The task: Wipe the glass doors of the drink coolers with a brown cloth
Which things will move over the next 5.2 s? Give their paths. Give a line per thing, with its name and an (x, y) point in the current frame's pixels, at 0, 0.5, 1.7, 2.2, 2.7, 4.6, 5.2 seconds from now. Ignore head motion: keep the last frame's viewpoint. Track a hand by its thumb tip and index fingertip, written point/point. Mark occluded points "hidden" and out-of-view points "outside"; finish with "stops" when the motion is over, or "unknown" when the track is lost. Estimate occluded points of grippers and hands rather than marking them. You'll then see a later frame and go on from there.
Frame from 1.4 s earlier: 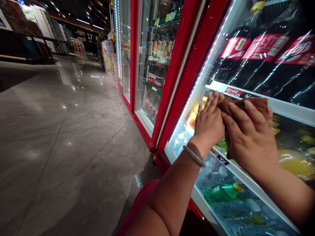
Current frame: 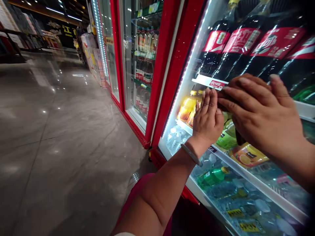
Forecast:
brown cloth: (242, 95) (300, 126) outside outside outside outside hidden
left hand: (215, 111)/(213, 92) (251, 126)/(268, 98) outside outside outside outside outside
right hand: (228, 118)/(216, 102) (263, 142)/(264, 127) outside outside outside outside unknown

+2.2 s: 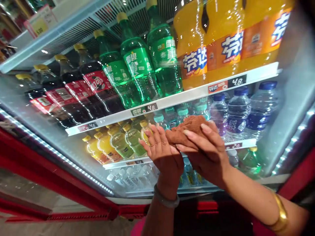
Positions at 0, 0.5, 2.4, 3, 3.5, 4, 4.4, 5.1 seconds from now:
brown cloth: (190, 131) (189, 138) (199, 137) (244, 124) (268, 119) (264, 120) (278, 125) (230, 141)
left hand: (170, 145)/(156, 127) (175, 147)/(163, 128) (182, 148)/(171, 128) (195, 145)/(191, 125) (208, 148)/(208, 128) (210, 147)/(210, 128) stops
right hand: (186, 148)/(179, 149) (195, 149)/(186, 150) (204, 149)/(196, 151) (227, 140)/(224, 139) (241, 139)/(249, 129) (247, 141)/(259, 128) (260, 137)/(277, 122) (231, 157)/(220, 154)

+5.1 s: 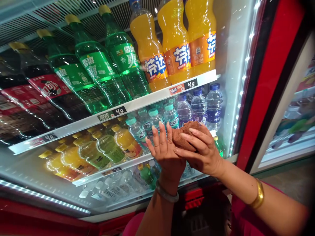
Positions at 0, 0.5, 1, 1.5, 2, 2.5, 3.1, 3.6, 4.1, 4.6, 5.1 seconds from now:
brown cloth: (188, 136) (179, 136) (178, 133) (160, 136) (149, 138) (137, 143) (116, 160) (109, 160) (115, 160) (125, 159) (106, 170)
left hand: (176, 142)/(168, 125) (170, 148)/(163, 131) (161, 150)/(154, 132) (138, 158)/(127, 142) (125, 164)/(112, 148) (125, 166)/(108, 151) (118, 185)/(90, 171) (132, 182)/(105, 164) (140, 169)/(111, 154) (137, 164)/(125, 157) (119, 174)/(112, 167)
right hand: (190, 149)/(180, 148) (179, 148)/(172, 145) (175, 148)/(167, 144) (159, 151)/(149, 152) (145, 152)/(136, 152) (136, 159)/(126, 158) (121, 178)/(104, 174) (123, 172)/(103, 164) (132, 167)/(122, 162) (119, 150)/(104, 152) (112, 165)/(95, 160)

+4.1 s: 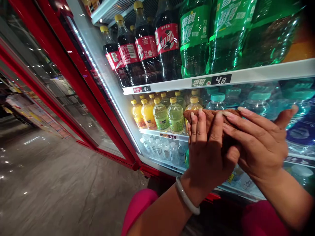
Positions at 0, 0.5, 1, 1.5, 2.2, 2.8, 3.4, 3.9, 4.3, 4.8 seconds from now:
brown cloth: (211, 125) (205, 129) (184, 130) (180, 126) (167, 125) (183, 130) (159, 127) (156, 128) (157, 128) (153, 127)
left hand: (238, 148)/(217, 117) (214, 141)/(211, 127) (195, 139)/(193, 130) (191, 133)/(189, 127) (177, 126)/(162, 113) (192, 137)/(186, 120) (170, 126)/(160, 113) (169, 129)/(157, 116) (168, 128)/(157, 115) (162, 125)/(151, 114)
right hand: (235, 142)/(224, 131) (218, 117)/(210, 112) (195, 129)/(191, 116) (198, 128)/(188, 121) (197, 128)/(188, 122) (196, 128)/(190, 123) (188, 131)/(178, 126) (185, 133)/(175, 127) stops

